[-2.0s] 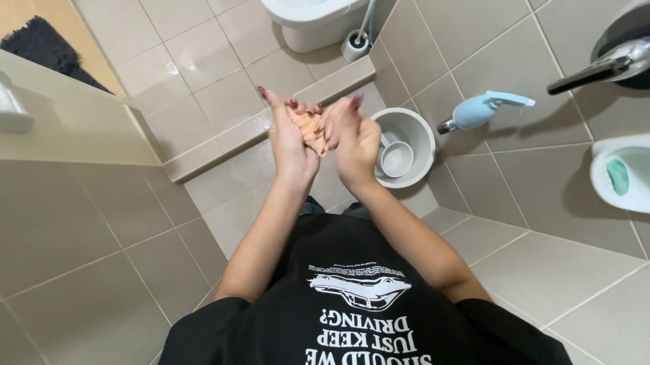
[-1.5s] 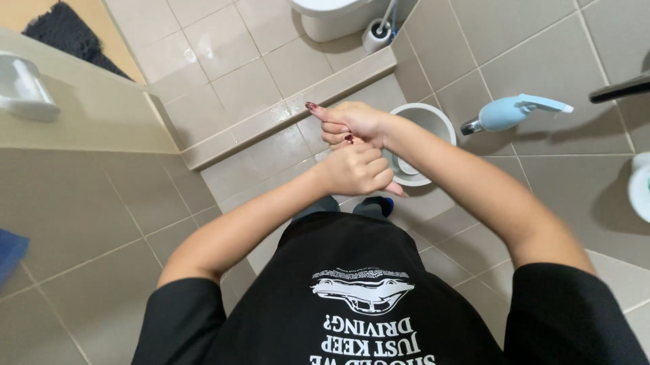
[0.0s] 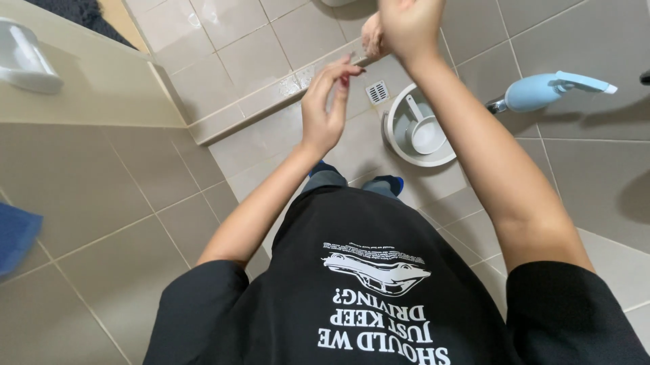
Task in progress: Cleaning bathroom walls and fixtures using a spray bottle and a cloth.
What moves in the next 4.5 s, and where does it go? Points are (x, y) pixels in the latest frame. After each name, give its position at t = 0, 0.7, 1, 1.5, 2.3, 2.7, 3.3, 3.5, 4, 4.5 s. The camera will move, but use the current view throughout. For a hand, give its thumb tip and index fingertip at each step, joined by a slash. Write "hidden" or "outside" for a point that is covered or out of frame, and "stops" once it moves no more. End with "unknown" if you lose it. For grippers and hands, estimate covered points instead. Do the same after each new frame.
peach cloth: (372, 36) (348, 94) (396, 95) (371, 127) hidden hidden (327, 74) (347, 61) (353, 131) (351, 136)
left hand: (346, 77)/(356, 68) (302, 46)/(341, 61) (391, 154)/(380, 139) (410, 188)/(390, 164) (390, 142)/(388, 125) (385, 140)/(382, 123) (370, 136)/(365, 118) (366, 131)/(369, 118) (341, 89)/(371, 82) (309, 82)/(344, 105)
right hand: outside/(386, 15) (343, 197)/(365, 155) (421, 28)/(407, 83) (316, 94)/(357, 109) (297, 76)/(317, 86) (295, 56)/(319, 74) (307, 41)/(321, 74) (342, 61)/(340, 60) (347, 154)/(353, 148) (366, 160)/(373, 162)

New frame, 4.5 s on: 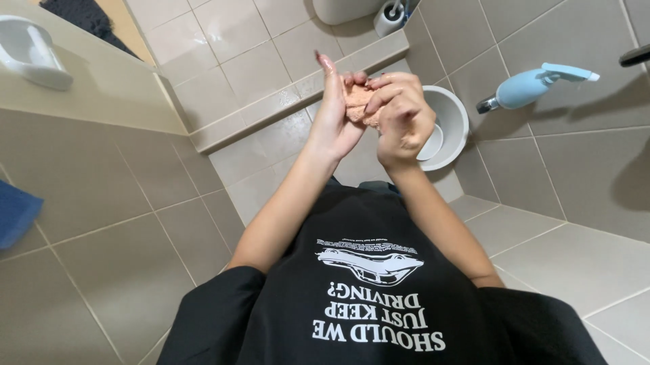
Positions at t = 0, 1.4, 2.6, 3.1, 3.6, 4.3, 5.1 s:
peach cloth: (362, 104) (345, 129) (355, 130) (315, 91) (308, 65) (367, 58) (320, 89)
left hand: (320, 59)/(353, 83) (346, 89)/(386, 104) (384, 165)/(404, 160) (365, 136)/(365, 127) (372, 123)/(376, 115) (335, 96)/(333, 72) (306, 80)/(308, 72)
right hand: (380, 112)/(383, 126) (306, 191)/(327, 170) (308, 86)/(352, 97) (299, 83)/(312, 102) (299, 54)/(314, 78) (386, 16)/(386, 42) (341, 117)/(341, 96)

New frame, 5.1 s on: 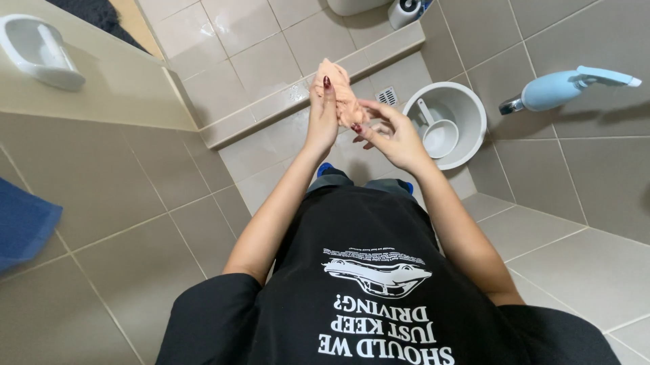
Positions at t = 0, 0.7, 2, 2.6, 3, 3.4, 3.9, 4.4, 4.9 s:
peach cloth: (339, 96) (375, 102) (393, 128) (371, 128) (397, 144) (387, 128) (359, 125) (396, 152) hidden
left hand: (325, 86)/(325, 76) (302, 85)/(308, 104) (396, 143)/(389, 108) (352, 99)/(386, 108) (389, 146)/(381, 137) (367, 128)/(364, 100) (338, 84)/(358, 101) (416, 219)/(395, 197) (389, 189)/(378, 176)
right hand: (362, 128)/(361, 104) (455, 81)/(444, 82) (413, 110)/(383, 104) (344, 152)/(351, 143) (420, 107)/(408, 142) (400, 109)/(406, 112) (389, 143)/(377, 159) (376, 100)/(400, 136) (314, 135)/(345, 154)

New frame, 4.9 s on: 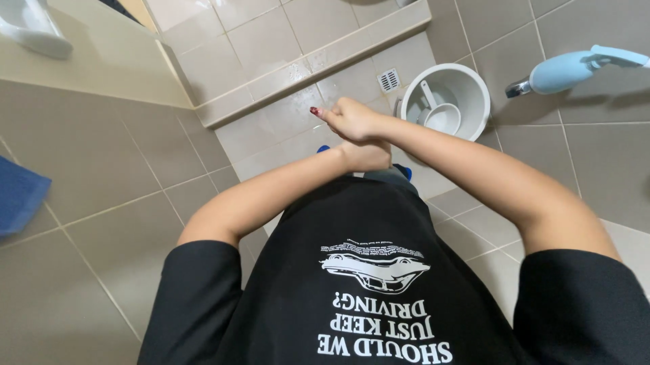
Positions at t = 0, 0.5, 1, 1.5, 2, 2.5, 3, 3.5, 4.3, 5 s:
peach cloth: hidden hidden hidden (352, 85) (351, 99) hidden hidden hidden (356, 113) (385, 113)
left hand: (390, 172)/(379, 159) (388, 149)/(383, 141) (376, 87)/(367, 81) (307, 61)/(322, 65) (315, 58)/(332, 78) (417, 194)/(385, 183) (404, 183)/(386, 172) (394, 156)/(391, 156) (352, 83)/(363, 95) (354, 82)/(379, 91)
right hand: (315, 112)/(347, 133) (311, 85)/(336, 108) (352, 35)/(336, 59) (346, 116)/(356, 77) (350, 99)/(352, 84) (366, 160)/(365, 148) (374, 139)/(379, 137) (369, 128)/(373, 128) (375, 117)/(370, 102) (385, 94)/(391, 94)

